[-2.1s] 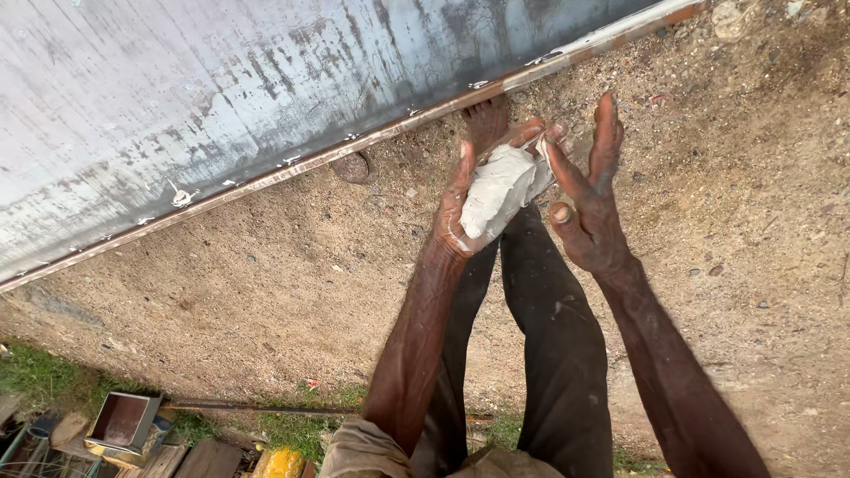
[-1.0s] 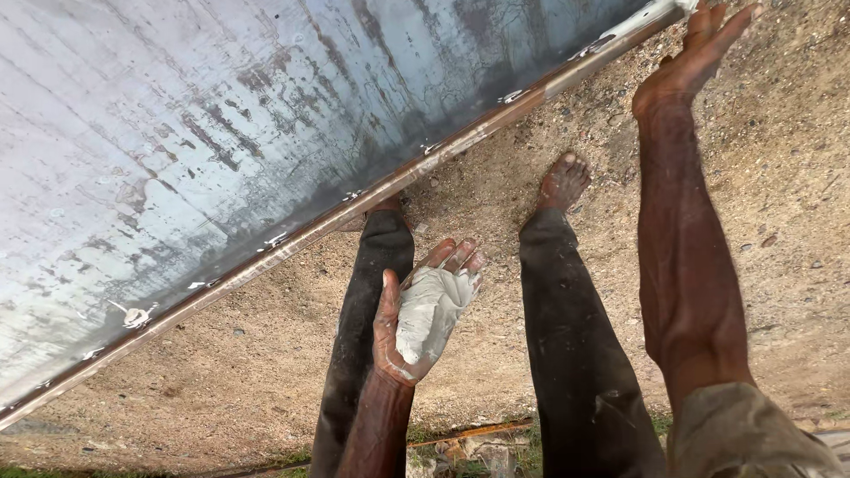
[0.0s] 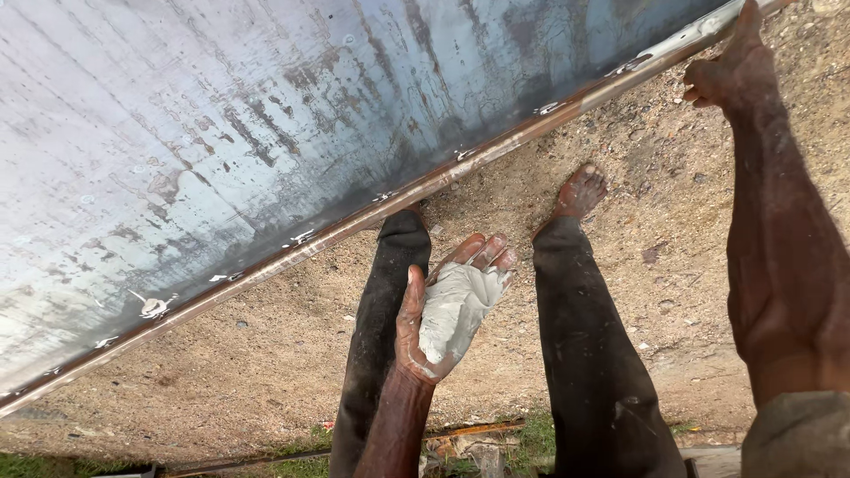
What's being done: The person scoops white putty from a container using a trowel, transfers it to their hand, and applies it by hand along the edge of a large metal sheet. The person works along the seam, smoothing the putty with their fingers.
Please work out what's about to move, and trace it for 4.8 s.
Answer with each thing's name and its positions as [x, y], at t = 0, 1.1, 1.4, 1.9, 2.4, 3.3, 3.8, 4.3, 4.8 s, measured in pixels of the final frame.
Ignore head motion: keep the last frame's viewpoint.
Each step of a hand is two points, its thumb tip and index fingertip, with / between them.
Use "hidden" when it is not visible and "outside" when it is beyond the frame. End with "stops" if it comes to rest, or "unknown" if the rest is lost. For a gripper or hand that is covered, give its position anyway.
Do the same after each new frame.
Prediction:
lump of white putty: [458, 308] [438, 309] [439, 311] [445, 314] [448, 314] [396, 310] [315, 315] [436, 433] [412, 436]
left hand: [409, 267]/[478, 244] [387, 266]/[463, 243] [386, 271]/[461, 242] [395, 273]/[467, 244] [397, 275]/[468, 244] [337, 277]/[412, 237] [238, 292]/[318, 237] [358, 394]/[487, 337] [339, 386]/[440, 364]
right hand: [681, 66]/outside [574, 130]/[617, 59] [541, 149]/[574, 88] [658, 93]/outside [676, 91]/[652, 41] [539, 148]/[588, 68] [479, 202]/[513, 135] outside/[485, 367] [693, 385]/[618, 333]

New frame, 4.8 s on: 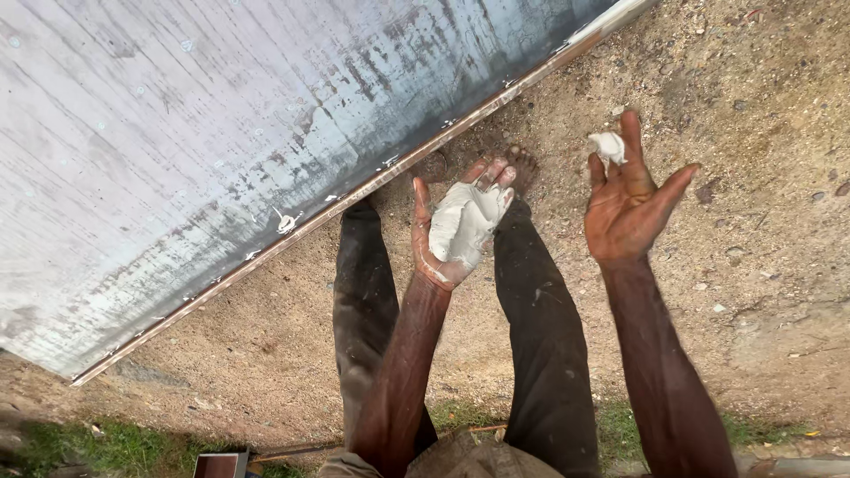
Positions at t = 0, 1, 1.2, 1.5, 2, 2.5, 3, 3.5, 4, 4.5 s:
lump of white putty: [466, 223] [405, 248] [406, 245] [406, 246] [401, 241] [391, 241] stops
left hand: [412, 178]/[485, 162] [378, 218]/[427, 217] [379, 216]/[427, 214] [381, 215]/[428, 215] [373, 212]/[423, 210] [365, 212]/[415, 208] stops

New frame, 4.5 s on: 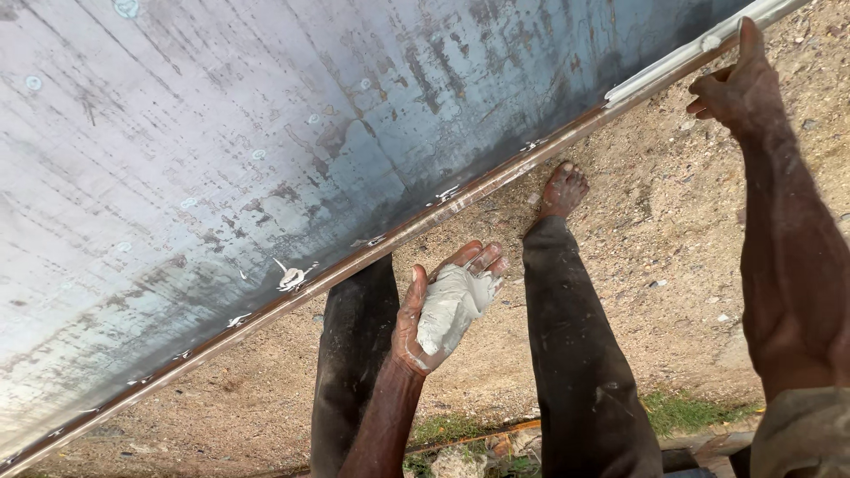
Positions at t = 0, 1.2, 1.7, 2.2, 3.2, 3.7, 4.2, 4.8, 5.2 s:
lump of white putty: [452, 305] [388, 304] [409, 294] [463, 296] [411, 326] [415, 319] [408, 319] [399, 319] [400, 319]
left hand: [412, 265]/[477, 250] [332, 267]/[407, 238] [341, 255]/[424, 221] [392, 247]/[483, 221] [368, 289]/[429, 267] [372, 283]/[433, 261] [364, 283]/[426, 261] [351, 283]/[418, 258] [354, 284]/[418, 255]
right hand: [695, 84]/[746, 10] [549, 170]/[578, 107] [526, 275]/[523, 213] [562, 385]/[491, 324] [647, 103]/[671, 46] [653, 127]/[675, 84] [582, 145]/[652, 72] [547, 176]/[576, 121] [517, 195]/[524, 144]

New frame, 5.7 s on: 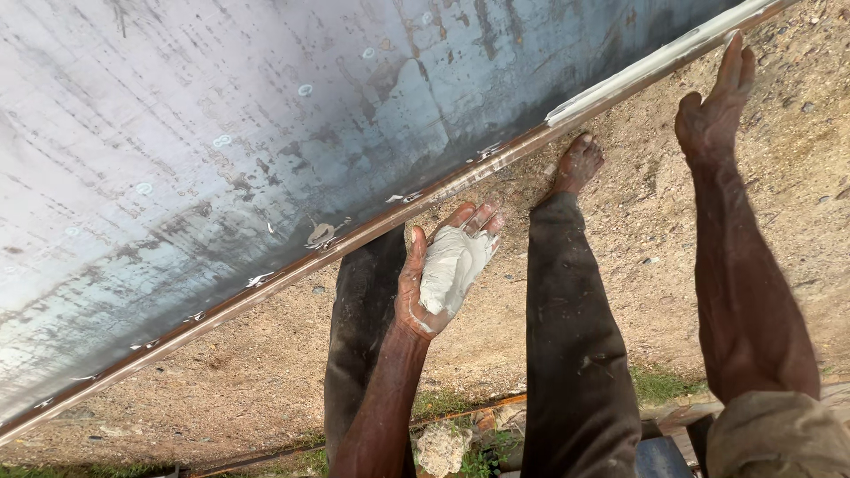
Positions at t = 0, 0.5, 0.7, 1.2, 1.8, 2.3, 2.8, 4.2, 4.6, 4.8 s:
lump of white putty: [454, 267] [460, 265] [459, 262] [454, 262] [331, 265] [283, 305] [428, 345] [318, 363] [318, 360] [320, 356]
left hand: [411, 227]/[472, 209] [417, 227]/[477, 208] [417, 223]/[477, 203] [408, 222]/[472, 199] [260, 235]/[338, 186] [196, 270]/[291, 220] [395, 309]/[447, 302] [295, 328]/[352, 318] stops
right hand: [698, 92]/outside [723, 80]/[703, 19] [728, 73]/[716, 37] [642, 95]/[715, 4] [540, 166]/[569, 89] [480, 209]/[503, 151] [498, 454]/[470, 363] [599, 164]/[600, 128] [560, 171]/[554, 122] [569, 165]/[571, 118]

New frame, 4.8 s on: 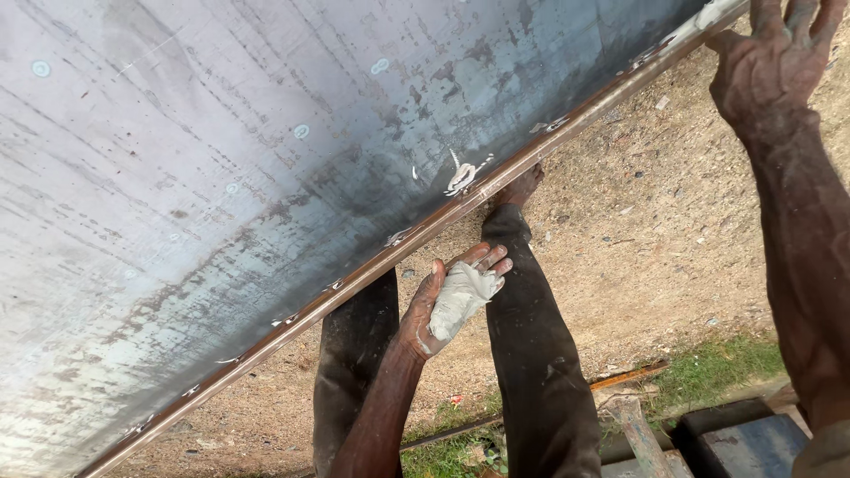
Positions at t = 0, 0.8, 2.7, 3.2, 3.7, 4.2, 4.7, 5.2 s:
lump of white putty: [462, 297] [456, 296] [465, 293] [471, 288] [465, 289] [447, 289] [413, 287] [387, 301]
left hand: [434, 260]/[487, 248] [425, 259]/[482, 243] [436, 256]/[488, 240] [441, 252]/[492, 236] [433, 254]/[488, 235] [413, 256]/[472, 234] [370, 255]/[432, 225] [320, 256]/[407, 220]
right hand: [743, 32]/outside [639, 96]/[699, 11] unknown

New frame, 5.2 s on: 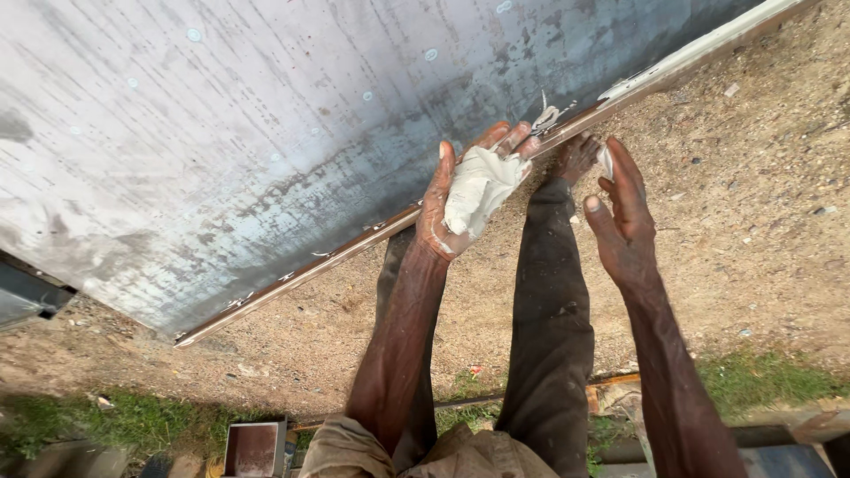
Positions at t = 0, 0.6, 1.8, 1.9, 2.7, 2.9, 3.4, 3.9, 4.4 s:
lump of white putty: [482, 189] [567, 256] [457, 276] [458, 276] [456, 273] [454, 274] [450, 273] [452, 273] [460, 273]
left hand: [440, 140]/[509, 125] [523, 199]/[605, 194] [440, 246]/[480, 244] [441, 246]/[482, 243] [437, 243]/[482, 240] [435, 244]/[480, 240] [432, 242]/[476, 239] [436, 243]/[478, 240] [443, 243]/[483, 240]
right hand: [591, 199]/[609, 147] [701, 334]/[623, 291] [678, 91]/[683, 64] [684, 99]/[682, 83] [639, 130]/[697, 69] [626, 143]/[676, 84] [593, 163]/[625, 118] [570, 187]/[588, 145] [747, 100]/[774, 18]

